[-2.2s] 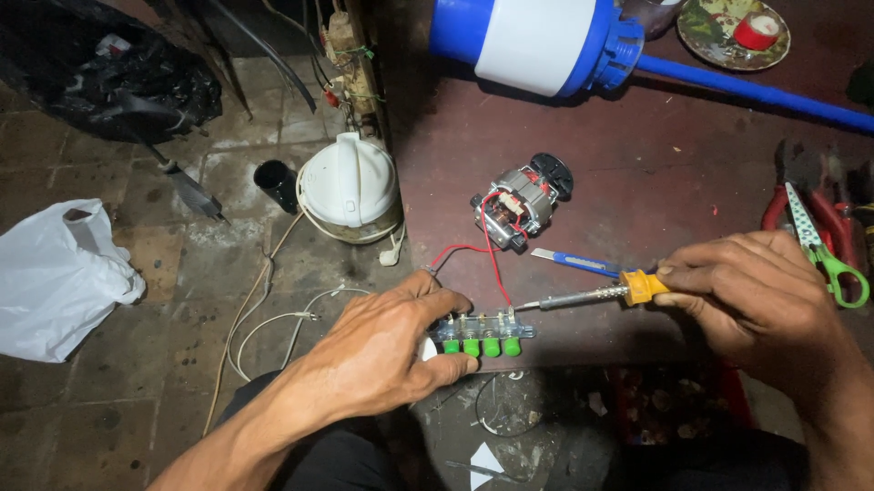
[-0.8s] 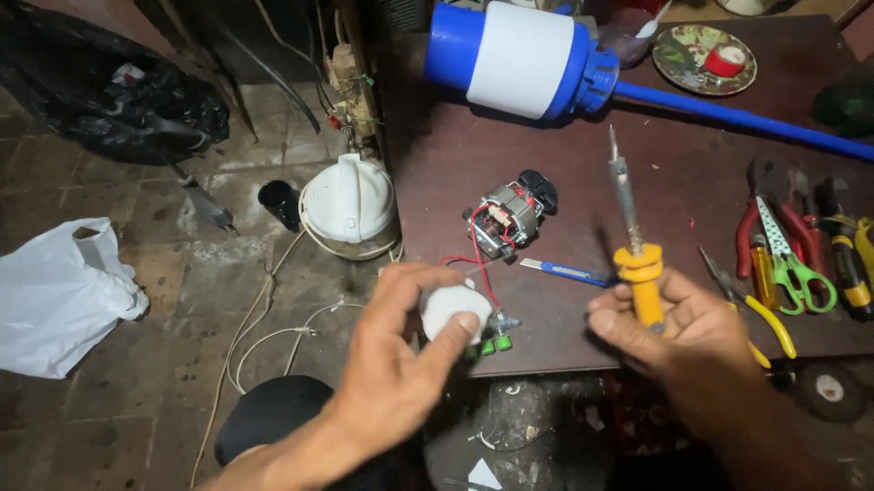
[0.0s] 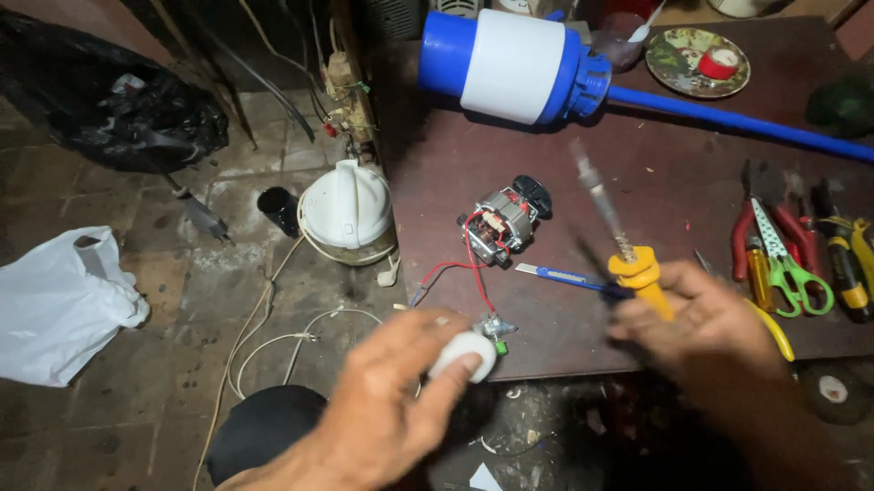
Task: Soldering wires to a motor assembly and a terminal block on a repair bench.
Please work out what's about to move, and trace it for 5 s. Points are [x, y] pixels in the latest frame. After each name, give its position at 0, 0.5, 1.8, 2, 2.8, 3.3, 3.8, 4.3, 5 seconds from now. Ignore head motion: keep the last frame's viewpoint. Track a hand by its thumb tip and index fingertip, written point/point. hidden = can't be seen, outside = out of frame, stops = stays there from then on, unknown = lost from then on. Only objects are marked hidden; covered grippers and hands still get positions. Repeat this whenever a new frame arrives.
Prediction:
soldering iron with yellow handle: [630, 256] [634, 297] [594, 283] [595, 283] [593, 281] stops
white solder wire spool: [463, 357] [402, 345] [392, 330] stops
left hand: [471, 363]/[473, 325] [411, 343]/[416, 315] [401, 324]/[402, 303] [405, 325]/[405, 304] stops
right hand: [624, 307]/[630, 287] [667, 302]/[661, 282] [621, 284]/[619, 270] [619, 282]/[619, 270] [618, 281]/[615, 266] stops

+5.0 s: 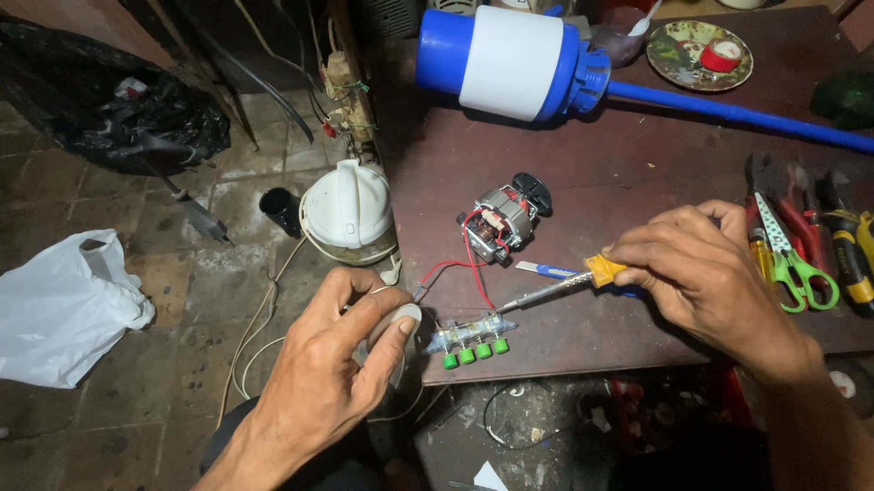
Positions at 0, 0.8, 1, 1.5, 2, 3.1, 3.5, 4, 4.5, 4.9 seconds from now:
soldering iron with yellow handle: [591, 274] [634, 322] [571, 407] [535, 410] [538, 410] [532, 410] stops
left hand: [406, 322]/[409, 300] [399, 323]/[403, 301] [403, 326]/[404, 304] [406, 343]/[401, 320] [414, 346]/[411, 318] stops
right hand: [613, 279]/[612, 261] [647, 354]/[630, 397] [584, 429]/[573, 448] [552, 432]/[530, 439] [547, 434]/[536, 452] [540, 433]/[531, 443] stops

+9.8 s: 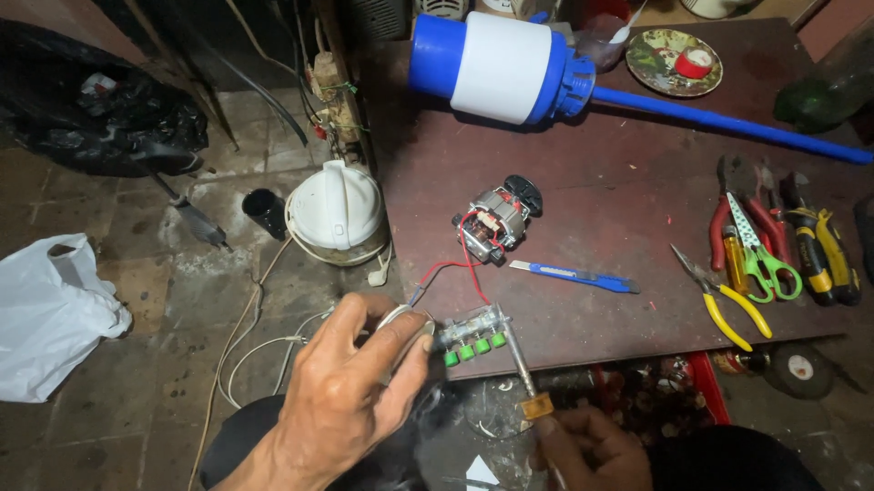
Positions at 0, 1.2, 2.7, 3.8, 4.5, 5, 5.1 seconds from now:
soldering iron with yellow handle: [534, 396] [651, 281] [623, 314] [600, 312] stops
white solder wire spool: [403, 329] hidden [398, 345] stops
left hand: [424, 337]/[422, 314] [463, 370]/[443, 317] [458, 361]/[449, 313] stops
right hand: [542, 420]/[535, 430] [683, 300]/[682, 281] [655, 332]/[653, 330] [630, 322]/[628, 298] stops

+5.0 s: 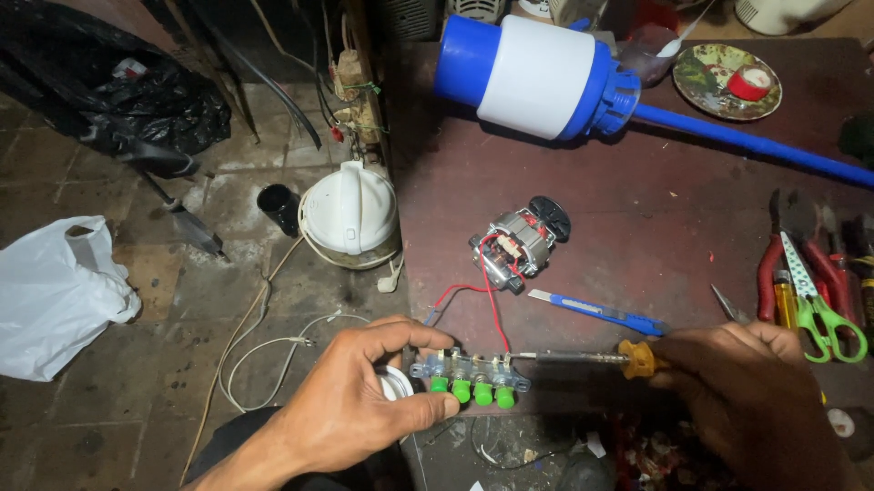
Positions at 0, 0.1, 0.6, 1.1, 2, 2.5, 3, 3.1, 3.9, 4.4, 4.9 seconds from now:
soldering iron with yellow handle: [624, 359] [624, 359] [625, 360] [630, 360] [629, 362] [628, 362] [628, 361] [629, 361] [633, 359] [632, 363] [661, 349]
right hand: [661, 374]/[653, 348] [658, 377]/[655, 350] [667, 377]/[656, 349] [665, 387]/[660, 350] [665, 385]/[661, 352] [665, 386]/[660, 347] [667, 384]/[662, 351] [663, 383]/[658, 353] [677, 378]/[661, 351] [667, 382]/[658, 350] [693, 366]/[710, 339]

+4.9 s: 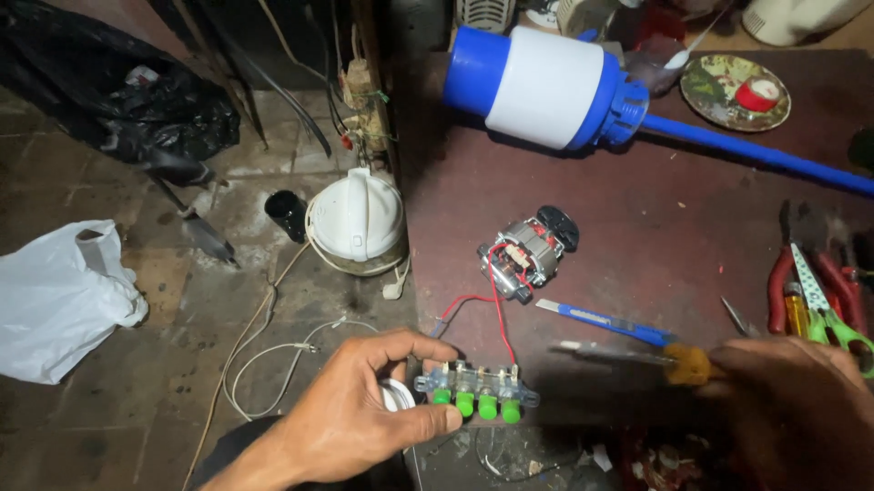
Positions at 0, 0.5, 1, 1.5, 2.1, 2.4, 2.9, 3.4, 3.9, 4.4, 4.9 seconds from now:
soldering iron with yellow handle: [672, 363] [749, 315] [781, 305] [776, 306] [766, 309] [757, 311] [751, 308] [747, 310] [753, 308] [781, 302] [788, 301]
clear switch block with four green buttons: [477, 390] [479, 390] [480, 388] [483, 382] stops
left hand: [461, 420]/[455, 370] [463, 421]/[456, 337] [464, 421]/[447, 326] [467, 414]/[443, 313] [462, 406]/[439, 307] [462, 408]/[439, 307] [465, 403]/[446, 311] [465, 400]/[444, 312] [462, 402]/[438, 308] [465, 408]/[441, 315] [465, 410]/[436, 315]
right hand: [705, 380]/[722, 353] [778, 349]/[769, 324] [803, 346]/[801, 325] [785, 339]/[779, 331] [773, 336]/[781, 328] [773, 338]/[761, 322] [768, 341]/[767, 320] [765, 344]/[772, 322] [768, 344]/[780, 325] [790, 341]/[779, 337] [793, 338]/[769, 342]

